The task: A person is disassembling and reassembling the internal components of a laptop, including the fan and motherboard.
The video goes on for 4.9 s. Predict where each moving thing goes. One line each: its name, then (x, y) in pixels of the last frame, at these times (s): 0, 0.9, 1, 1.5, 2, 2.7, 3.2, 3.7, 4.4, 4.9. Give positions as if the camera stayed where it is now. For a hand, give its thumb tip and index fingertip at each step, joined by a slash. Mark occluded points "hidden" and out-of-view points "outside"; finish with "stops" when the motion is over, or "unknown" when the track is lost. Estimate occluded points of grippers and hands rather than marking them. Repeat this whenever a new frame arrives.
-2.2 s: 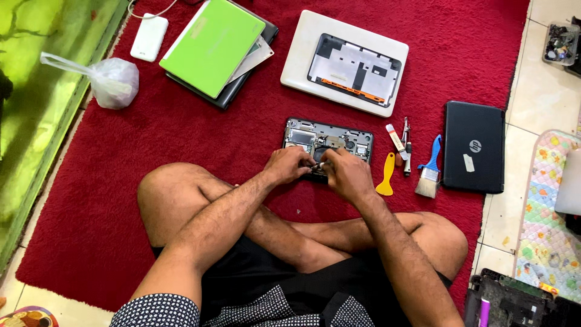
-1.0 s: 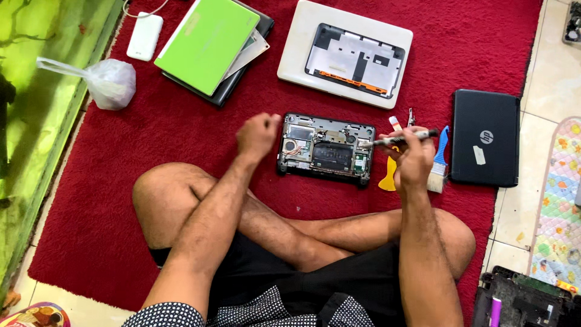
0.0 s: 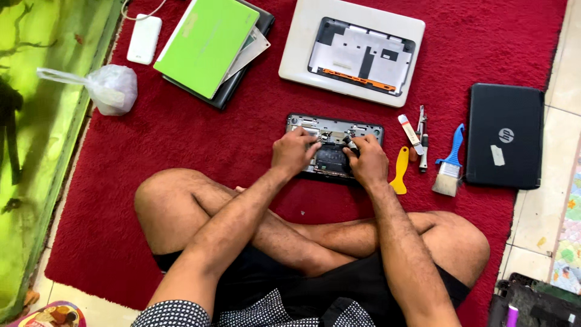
black and silver screwdriver: (351, 144) (355, 146) (355, 146) (359, 152) (338, 169) (351, 160) (386, 146) (365, 139) (367, 142) (381, 143)
black laptop hard drive: (331, 158) (333, 154) (333, 155) (342, 157) (326, 178) (317, 171) (251, 140) (266, 140) (274, 133) (329, 150)
left hand: (318, 145)/(317, 142) (321, 137)/(321, 137) (320, 136)/(320, 137) (312, 132)/(320, 142) (307, 143)/(332, 158) (303, 151)/(303, 151) (232, 120)/(242, 120) (247, 121)/(261, 122) (239, 114)/(278, 112) (318, 133)/(318, 134)
right hand: (345, 151)/(349, 143) (347, 150)/(350, 141) (345, 150)/(349, 141) (342, 176)/(342, 136) (327, 203)/(317, 157) (331, 166)/(333, 148) (372, 143)/(370, 140) (354, 131)/(350, 137) (360, 134)/(360, 138) (370, 139)/(371, 148)

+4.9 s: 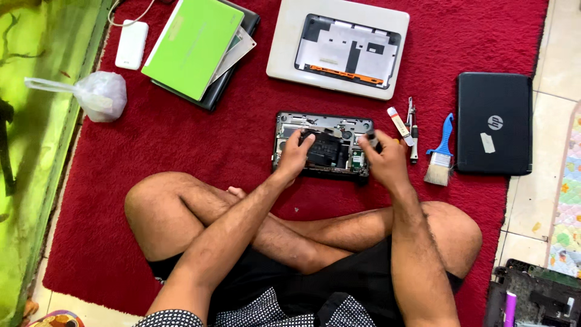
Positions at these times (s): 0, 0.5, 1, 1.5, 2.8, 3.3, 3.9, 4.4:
black and silver screwdriver: (373, 140) (362, 141) (360, 144) (356, 144) (371, 150) (370, 145) (366, 143) (365, 143)
black laptop hard drive: (322, 149) (330, 152) stops
left hand: (311, 133)/(311, 134) (318, 140)/(314, 133) (317, 144)/(312, 135) (317, 148)/(313, 135) (327, 145)/(334, 144) (328, 150)/(333, 145) (324, 143)/(325, 147) (324, 145)/(326, 140)
right hand: (362, 137)/(363, 145) (347, 147)/(346, 133) (349, 150)/(347, 139) (349, 148)/(349, 140) (374, 131)/(358, 137) (378, 130)/(362, 140) (372, 133)/(363, 139) (369, 132)/(361, 138)

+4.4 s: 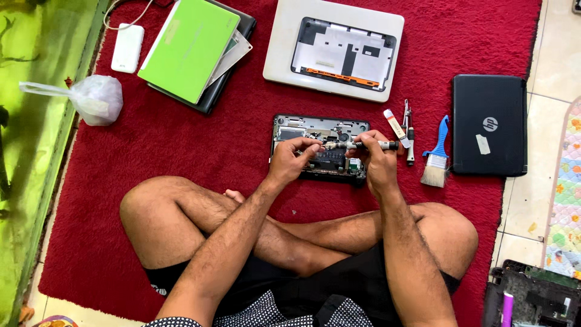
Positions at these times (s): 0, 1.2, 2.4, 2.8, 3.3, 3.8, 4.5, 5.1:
black and silver screwdriver: (360, 145) (359, 145) (332, 131) (319, 133) (316, 134) (311, 137) (303, 135) (302, 133)
left hand: (319, 147)/(321, 142) (322, 146)/(323, 142) (309, 166)/(309, 150) (318, 175)/(314, 152) (317, 174)/(314, 152) (316, 174)/(315, 152) (316, 174)/(313, 152) (227, 126)/(231, 123)
right hand: (363, 134)/(356, 140) (362, 135)/(355, 141) (327, 129)/(340, 119) (312, 135)/(317, 125) (311, 135)/(315, 129) (308, 137)/(307, 132) (301, 136)/(298, 124) (305, 143)/(297, 123)

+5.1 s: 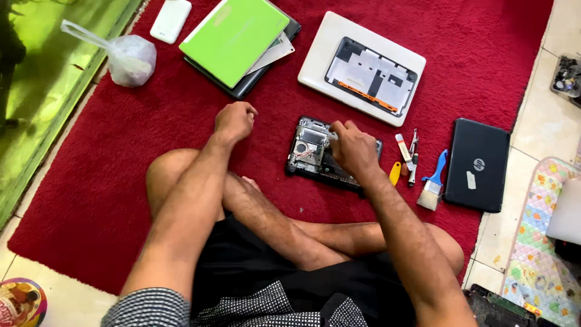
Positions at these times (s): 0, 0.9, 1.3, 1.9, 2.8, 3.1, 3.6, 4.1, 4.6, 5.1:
black and silver screwdriver: (333, 137) (333, 144) (333, 144) (330, 141) (331, 143) (340, 142) (356, 169) stops
left hand: (257, 117)/(260, 115) (279, 119)/(271, 119) (287, 127)/(289, 125) (310, 149)/(309, 146) (316, 163)/(315, 161) (316, 160)/(316, 159) (323, 167)/(323, 165) stops
right hand: (333, 147)/(331, 127) (334, 145)/(333, 121) (329, 145)/(326, 123) (329, 140)/(332, 131) (334, 144)/(335, 126) (336, 147)/(343, 126) (360, 166)/(373, 166) (362, 169)/(375, 167) (360, 168)/(371, 168) (358, 168)/(370, 168)

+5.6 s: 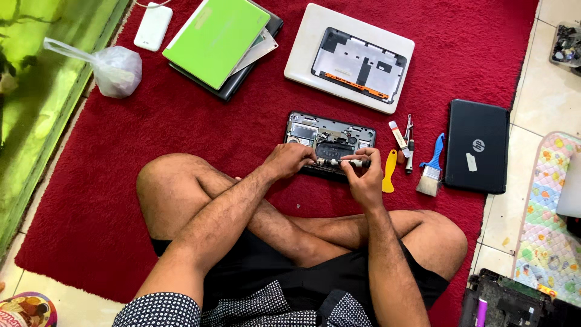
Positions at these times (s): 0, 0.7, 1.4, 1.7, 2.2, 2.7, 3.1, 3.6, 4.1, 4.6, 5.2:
black and silver screwdriver: (343, 163) (338, 162) (331, 161) (327, 161) (322, 160) (337, 156) (355, 159) (356, 156) (348, 159) (346, 160) (334, 162)
right hand: (343, 161)/(358, 154) (336, 163)/(345, 154) (329, 164)/(331, 158) (327, 164)/(325, 158) (322, 162)/(323, 157) (339, 156)/(346, 151) (360, 156)/(374, 154) (360, 154)/(374, 153) (355, 156)/(368, 153) (347, 157)/(362, 148) (331, 163)/(337, 158)

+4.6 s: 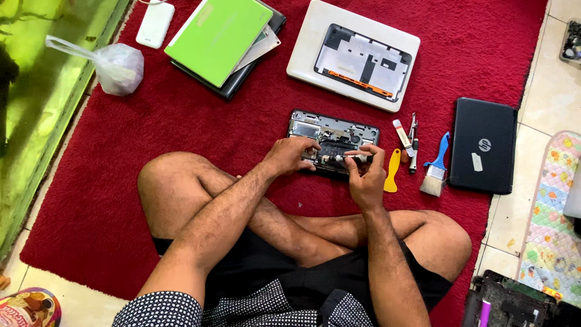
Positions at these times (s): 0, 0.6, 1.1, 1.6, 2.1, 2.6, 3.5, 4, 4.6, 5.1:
black and silver screwdriver: (348, 159) (336, 161) (332, 160) (331, 160) (329, 159) (328, 159) (325, 156) (322, 156) (321, 150) (323, 149)
left hand: (313, 168)/(318, 152) (307, 164)/(321, 159) (305, 163)/(320, 158) (306, 162)/(320, 157) (306, 163)/(320, 158) (306, 163)/(319, 159) (306, 164)/(317, 159) (306, 163)/(317, 158) (298, 147)/(310, 141) (274, 129)/(275, 125)
right hand: (349, 156)/(364, 148) (333, 162)/(338, 157) (329, 163)/(333, 157) (328, 162)/(330, 158) (325, 161)/(328, 158) (322, 159)/(328, 156) (323, 159)/(327, 154) (321, 159)/(325, 155) (317, 157)/(317, 153) (320, 157)/(324, 154)

